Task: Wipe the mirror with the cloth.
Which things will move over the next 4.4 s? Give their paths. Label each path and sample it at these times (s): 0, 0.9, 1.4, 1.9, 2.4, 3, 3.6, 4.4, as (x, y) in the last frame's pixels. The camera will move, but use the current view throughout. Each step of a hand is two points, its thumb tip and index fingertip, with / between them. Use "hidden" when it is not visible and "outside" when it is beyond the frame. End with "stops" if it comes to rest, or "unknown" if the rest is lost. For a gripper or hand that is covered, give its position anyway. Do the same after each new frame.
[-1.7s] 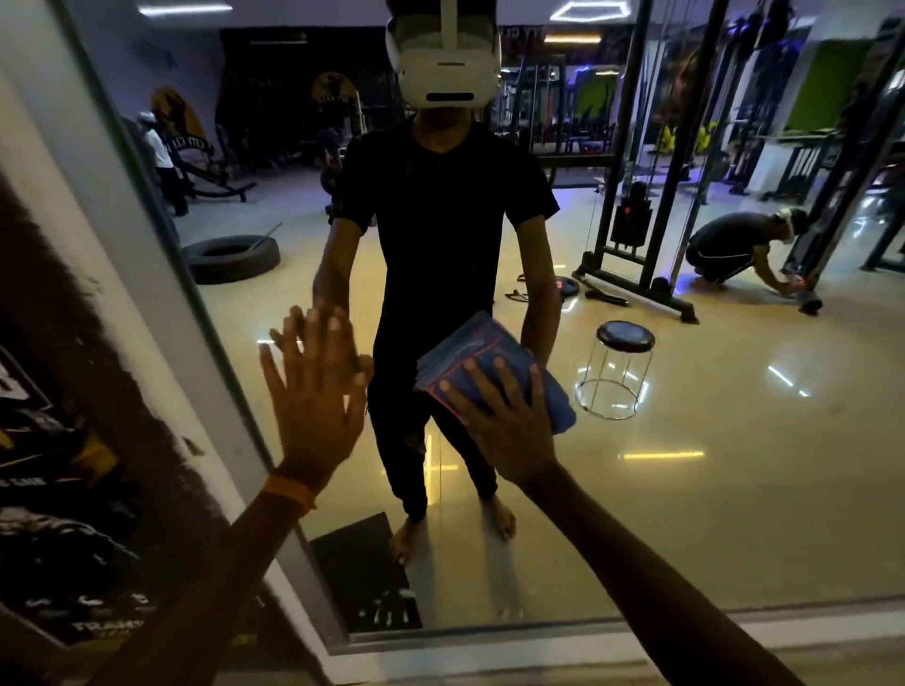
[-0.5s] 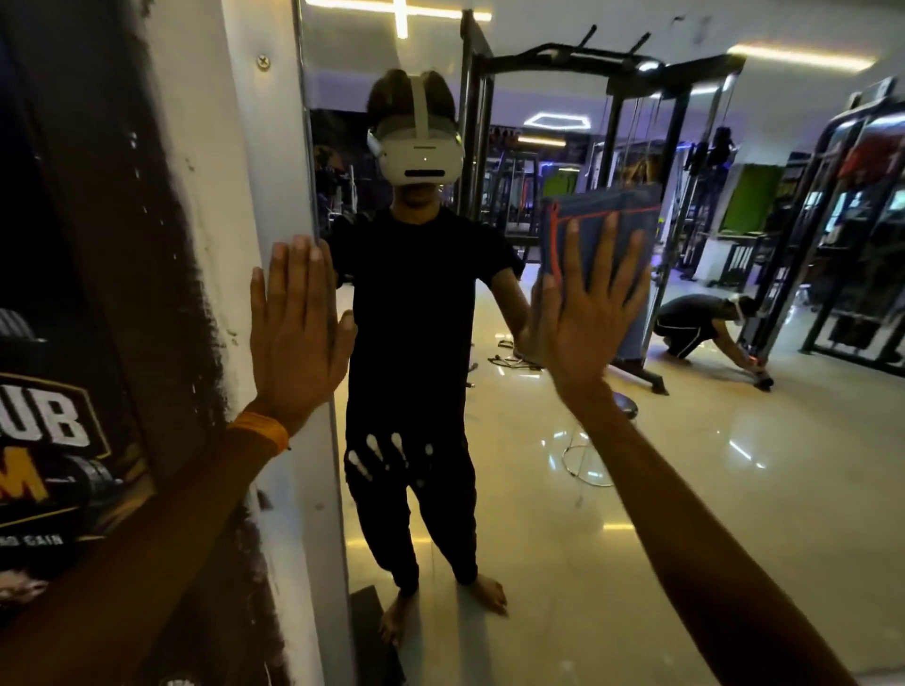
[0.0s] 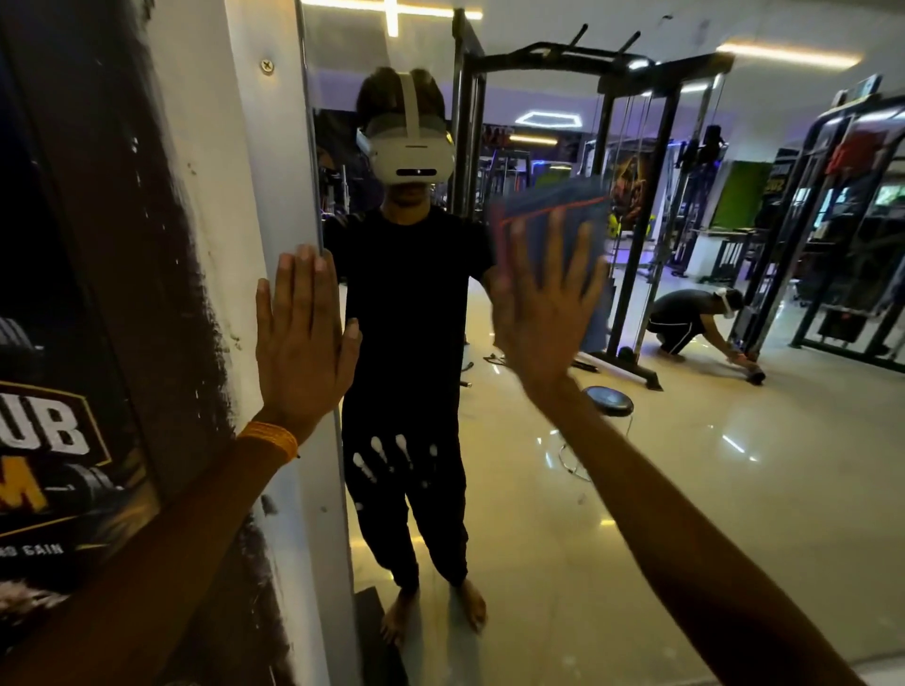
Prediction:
blue cloth with red trim: (552, 262) (614, 326) (592, 398) (521, 470) (513, 510) (524, 502) (469, 405) (456, 487)
left hand: (351, 313)/(307, 255) (356, 405)/(314, 361) (365, 452)/(319, 420) (363, 474)/(320, 441) (374, 512)/(337, 481) (371, 515)/(334, 483) (335, 392)/(300, 348) (336, 356)/(315, 313)
right hand: (509, 266)/(534, 219) (572, 325)/(606, 286) (551, 407)/(577, 372) (494, 498)/(489, 472) (499, 529)/(476, 519) (518, 515)/(493, 508) (451, 431)/(437, 400) (449, 512)/(420, 494)

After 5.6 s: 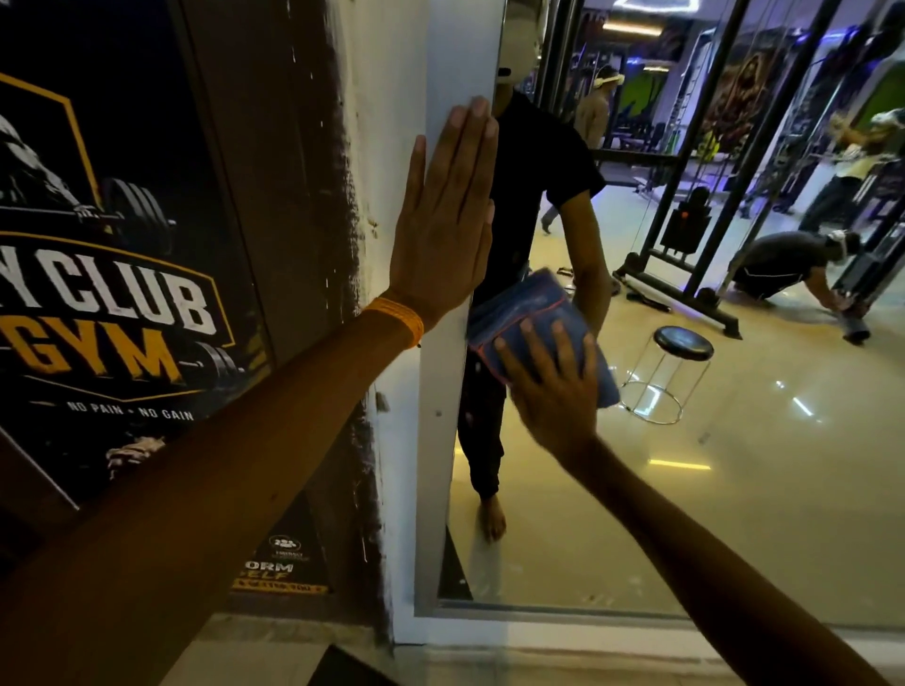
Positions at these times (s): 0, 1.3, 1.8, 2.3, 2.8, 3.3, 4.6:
blue cloth with red trim: (542, 341) (566, 350) (536, 335) (541, 296) (604, 180) (664, 105) (708, 179)
left hand: (479, 192)/(473, 126) (453, 365)/(436, 320) (455, 433)/(430, 397) (454, 460)/(428, 428) (457, 352)/(433, 302) (461, 184)/(448, 96) (560, 25)/outside
right hand: (510, 368)/(508, 331) (536, 383)/(540, 345) (507, 369)/(509, 334) (510, 336)/(510, 297) (556, 226)/(566, 156) (619, 152)/(637, 62) (656, 224)/(675, 152)

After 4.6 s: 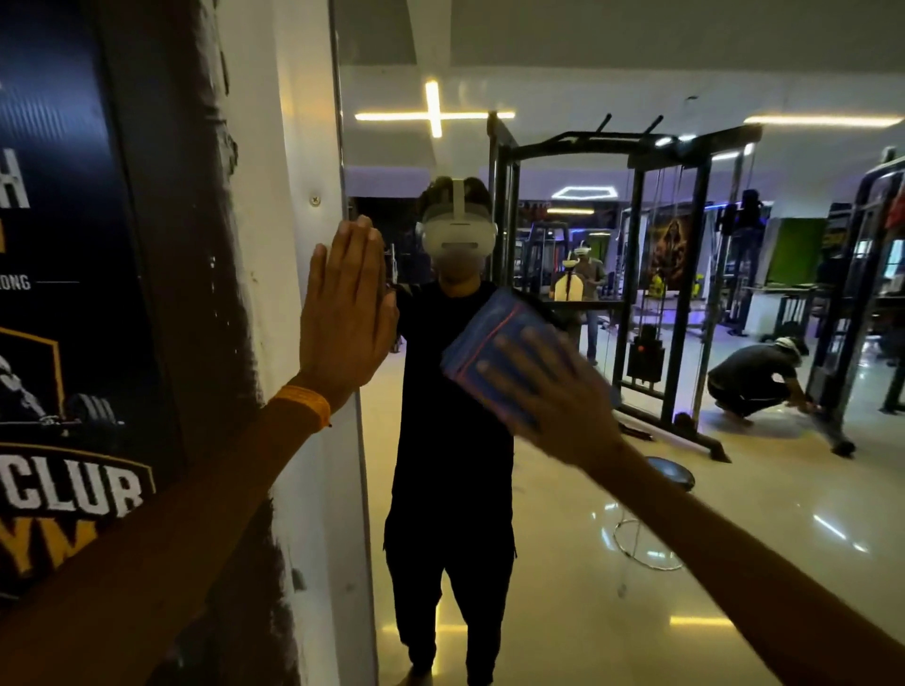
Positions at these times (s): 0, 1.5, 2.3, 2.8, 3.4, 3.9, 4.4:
blue cloth with red trim: (525, 365) (772, 384) (608, 446) (657, 396) (638, 457) (672, 466) (714, 494)
left hand: (389, 286)/(368, 228) (540, 382)/(529, 330) (474, 432)/(458, 386) (472, 435)/(455, 385) (492, 455)/(485, 403) (562, 449)/(565, 396) (620, 472)/(615, 421)
right hand: (500, 398)/(492, 350) (723, 394)/(765, 352) (577, 473)/(585, 428) (615, 410)/(645, 365) (599, 471)/(626, 430) (637, 482)/(658, 440) (681, 525)/(698, 482)

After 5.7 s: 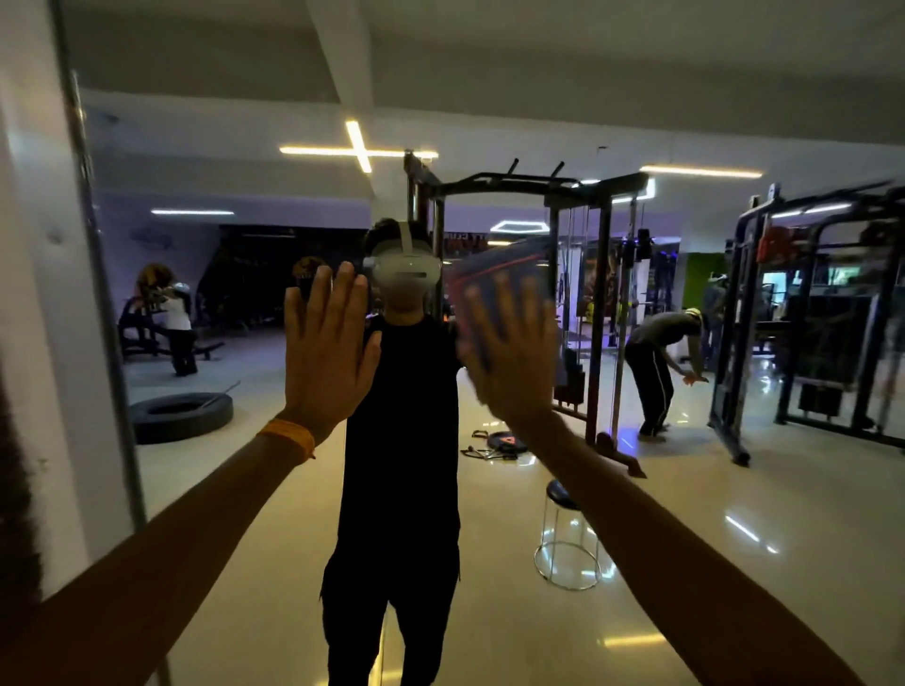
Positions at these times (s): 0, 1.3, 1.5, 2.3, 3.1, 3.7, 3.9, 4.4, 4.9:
blue cloth with red trim: (502, 304) (478, 383) (475, 428) (369, 651) outside outside outside outside outside
left hand: (376, 329)/(356, 278) (313, 399)/(293, 347) (334, 451)/(318, 399) outside/(250, 634) outside outside outside outside outside
right hand: (463, 331)/(480, 281) (448, 410)/(449, 365) (460, 456)/(461, 412) (356, 679)/(366, 628) outside outside outside outside outside

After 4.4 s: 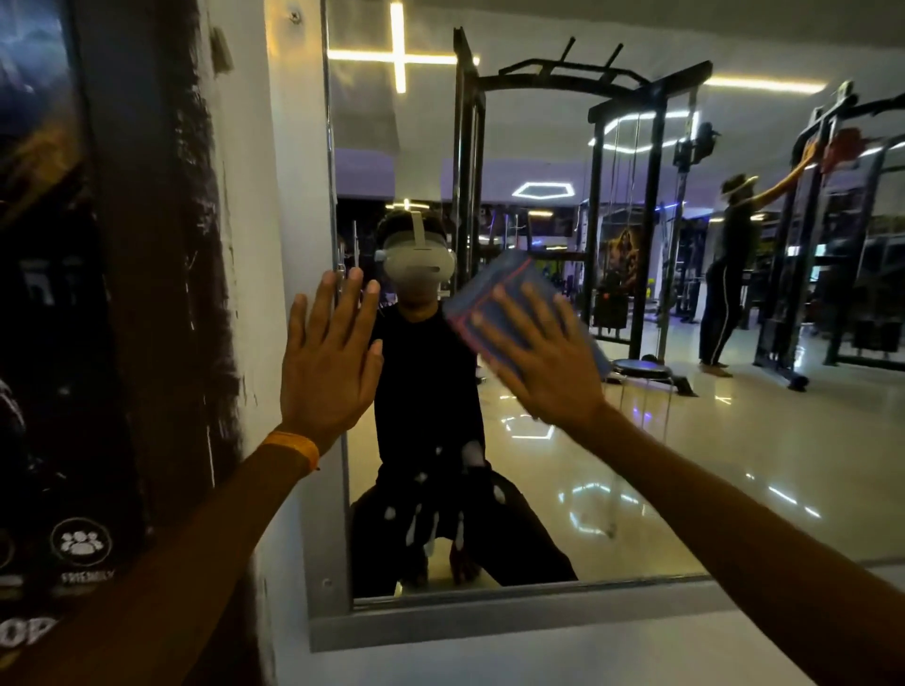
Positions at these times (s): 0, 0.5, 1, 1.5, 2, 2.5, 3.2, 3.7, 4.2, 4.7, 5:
blue cloth with red trim: (525, 325) (521, 364) (535, 390) (550, 447) (533, 491) (479, 536) (470, 443) (451, 433) (434, 477) (464, 508) (499, 475)
left hand: (376, 337)/(363, 280) (375, 369)/(357, 314) (369, 418)/(353, 368) (367, 420)/(354, 370) (368, 438)/(351, 389) (369, 439)/(352, 390) (354, 387)/(330, 337) (352, 349)/(325, 296) (348, 347)/(325, 295) (344, 357)/(322, 310) (351, 457)/(330, 412)
right hand: (492, 350)/(486, 301) (493, 395)/(485, 350) (510, 416)/(509, 371) (525, 471)/(534, 423) (510, 515)/(516, 468) (464, 576)/(450, 532) (443, 475)/(443, 420) (429, 465)/(416, 420) (408, 516)/(393, 472) (439, 550)/(433, 500) (486, 511)/(472, 464)

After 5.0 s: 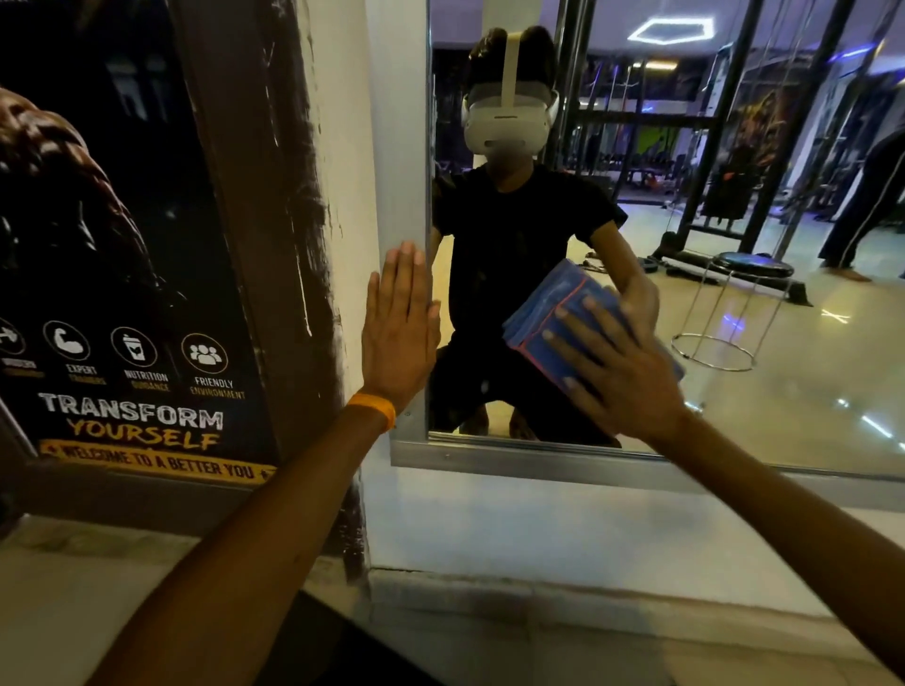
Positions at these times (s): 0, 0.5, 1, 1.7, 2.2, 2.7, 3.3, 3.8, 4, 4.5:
blue cloth with red trim: (587, 335) (591, 408) (584, 421) (573, 346) (547, 361) (582, 270) (602, 170) (548, 268) (592, 166) (612, 228)
left hand: (433, 298)/(414, 250) (428, 320)/(406, 276) (431, 320)/(408, 277) (437, 272)/(409, 219) (448, 261)/(420, 208) (448, 260)/(420, 207) (463, 89)/(426, 8) (445, 83)/outside (438, 85)/outside (436, 141)/(418, 35)
right hand: (567, 369)/(558, 321) (574, 432)/(544, 408) (571, 433)/(537, 419) (542, 370)/(536, 327) (518, 399)/(506, 357) (540, 312)/(549, 251) (566, 217)/(554, 147) (525, 307)/(500, 255) (540, 203)/(559, 128) (563, 251)/(586, 188)

